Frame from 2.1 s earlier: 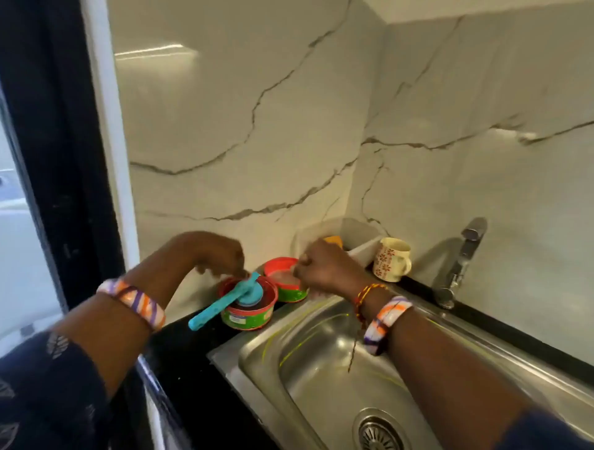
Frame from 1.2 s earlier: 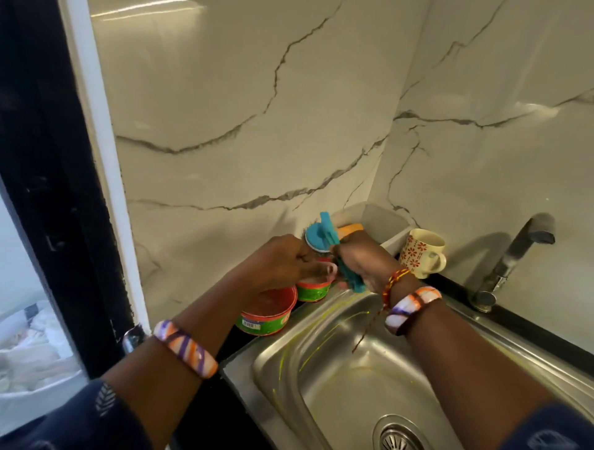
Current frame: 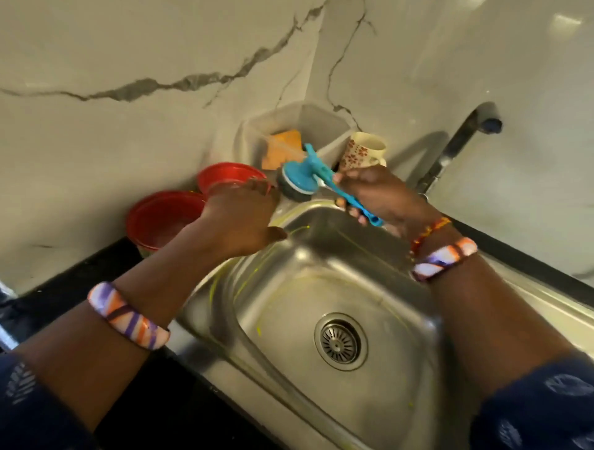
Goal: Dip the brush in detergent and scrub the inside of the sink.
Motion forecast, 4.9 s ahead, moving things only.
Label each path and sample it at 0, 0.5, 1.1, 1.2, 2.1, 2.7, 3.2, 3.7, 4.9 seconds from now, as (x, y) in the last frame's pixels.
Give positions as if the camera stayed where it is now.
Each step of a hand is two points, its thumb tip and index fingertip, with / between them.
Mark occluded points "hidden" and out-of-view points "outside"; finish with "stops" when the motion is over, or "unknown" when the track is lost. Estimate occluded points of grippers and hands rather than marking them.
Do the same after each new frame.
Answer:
blue dish brush: (320, 177) (350, 274) (408, 307) (376, 287) (311, 253) (316, 256) (301, 278) (286, 314) (274, 308)
left hand: (294, 234)/(284, 192) (297, 239)/(298, 202) (277, 223)/(278, 211) (277, 224)/(280, 210) (274, 227)/(287, 200) stops
right hand: (336, 182)/(332, 193) (346, 277)/(350, 276) (408, 304)/(416, 311) (366, 279)/(372, 284) (316, 254)/(317, 253) (322, 259)/(319, 250) (314, 275)/(309, 264) (299, 309)/(289, 293) (288, 302)/(278, 288)

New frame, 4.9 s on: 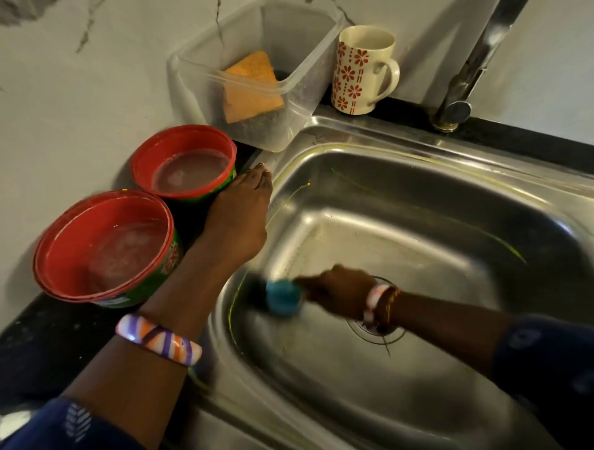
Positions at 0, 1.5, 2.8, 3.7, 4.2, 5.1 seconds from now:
blue dish brush: (289, 294) (310, 253) (341, 222) (420, 240) (467, 409) (450, 338)
left hand: (261, 204)/(271, 156) (261, 201)/(269, 152) (261, 207)/(267, 159) (256, 210)/(262, 163) (347, 290)/(347, 255) (323, 363)/(318, 317)
right hand: (302, 287)/(287, 270) (322, 267)/(315, 254) (347, 226)/(347, 223) (435, 246)/(437, 242) (474, 399)/(459, 372) (465, 328)/(448, 312)

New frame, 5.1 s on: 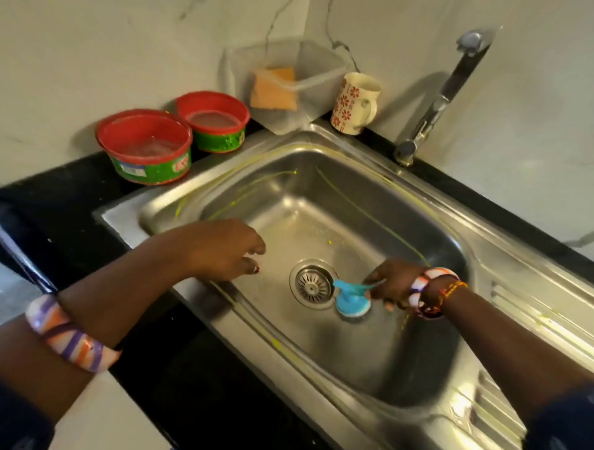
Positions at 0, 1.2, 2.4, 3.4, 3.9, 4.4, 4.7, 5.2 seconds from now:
blue dish brush: (355, 294) (207, 97) (374, 249) (275, 226) (291, 323) (301, 213) (249, 262) (311, 209)
left hand: (257, 259)/(265, 240) (219, 152)/(207, 124) (191, 214)/(195, 206) (193, 214)/(194, 210) (194, 215)/(198, 208) (199, 215)/(201, 213) stops
right hand: (365, 285)/(360, 278) (229, 97)/(223, 85) (372, 255)/(380, 254) (275, 240)/(272, 229) (300, 317)/(283, 313) (309, 217)/(312, 213) (255, 272)/(252, 264) (311, 216)/(313, 213)

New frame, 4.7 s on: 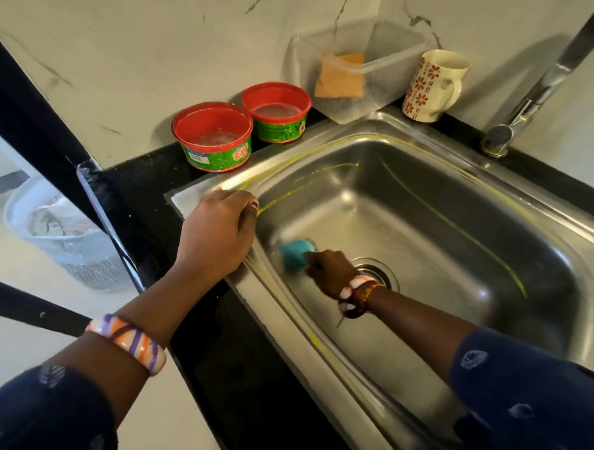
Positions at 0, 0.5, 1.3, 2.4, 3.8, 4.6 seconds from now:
blue dish brush: (300, 253) (371, 204) (330, 213) (316, 306) (431, 364) (399, 370)
left hand: (251, 199)/(254, 198) (252, 198)/(256, 198) (253, 199)/(255, 200) (288, 235)/(272, 245) (285, 235)/(272, 237) (292, 249)/(276, 245)
right hand: (305, 265)/(303, 256) (371, 211)/(373, 208) (329, 223)/(330, 225) (326, 309)/(323, 311) (427, 364)/(444, 352) (412, 378)/(409, 371)

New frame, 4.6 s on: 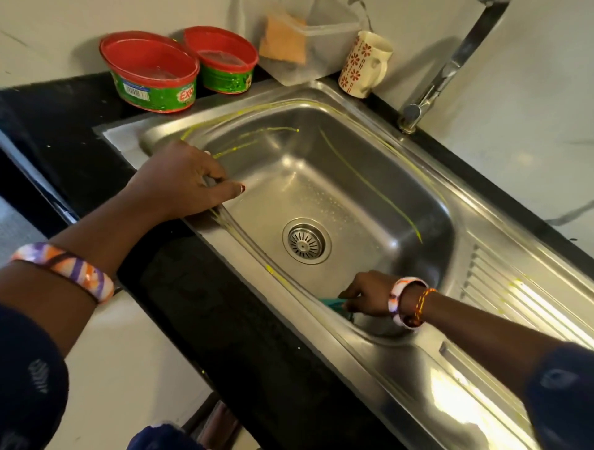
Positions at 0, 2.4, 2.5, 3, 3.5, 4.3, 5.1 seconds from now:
blue dish brush: (333, 303) (243, 235) (227, 209) (299, 285) (295, 285) (294, 163) (236, 217)
left hand: (248, 188)/(230, 188) (239, 173)/(226, 181) (238, 173)/(224, 181) (238, 175)/(225, 186) (240, 177)/(225, 184) (239, 166)/(224, 184) (234, 169)/(217, 189)
right hand: (343, 306)/(341, 304) (245, 223)/(248, 220) (231, 205)/(232, 204) (303, 278)/(299, 284) (309, 287)/(301, 285) (295, 167)/(299, 166) (247, 218)/(240, 207)

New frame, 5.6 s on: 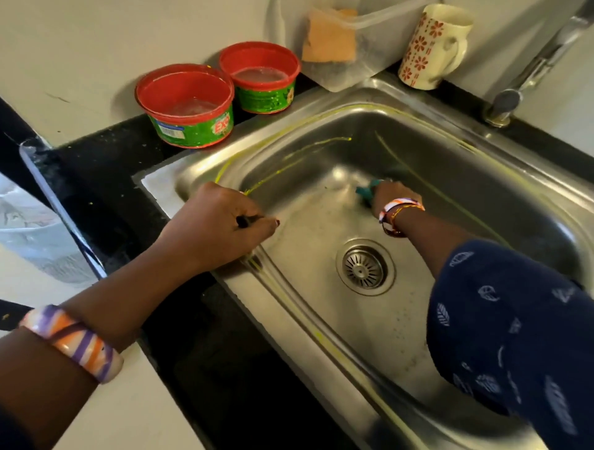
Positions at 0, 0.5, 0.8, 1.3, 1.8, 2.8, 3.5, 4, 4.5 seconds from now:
blue dish brush: (369, 192) (405, 366) (325, 280) (362, 249) (363, 266) (313, 203) (356, 172) (354, 173) (464, 310)
left hand: (276, 216)/(259, 231) (276, 220)/(269, 229) (274, 218)/(270, 226) (277, 214)/(265, 231) (275, 208)/(270, 215) (234, 175)/(206, 145) (224, 167)/(188, 147) (229, 167)/(189, 146) (226, 165)/(191, 165)
right hand: (377, 200)/(377, 192) (403, 356)/(408, 368) (333, 283)/(327, 276) (367, 260)/(369, 252) (368, 269)/(370, 263) (324, 210)/(320, 198) (357, 183)/(356, 179) (364, 178)/(366, 172) (477, 308)/(479, 311)

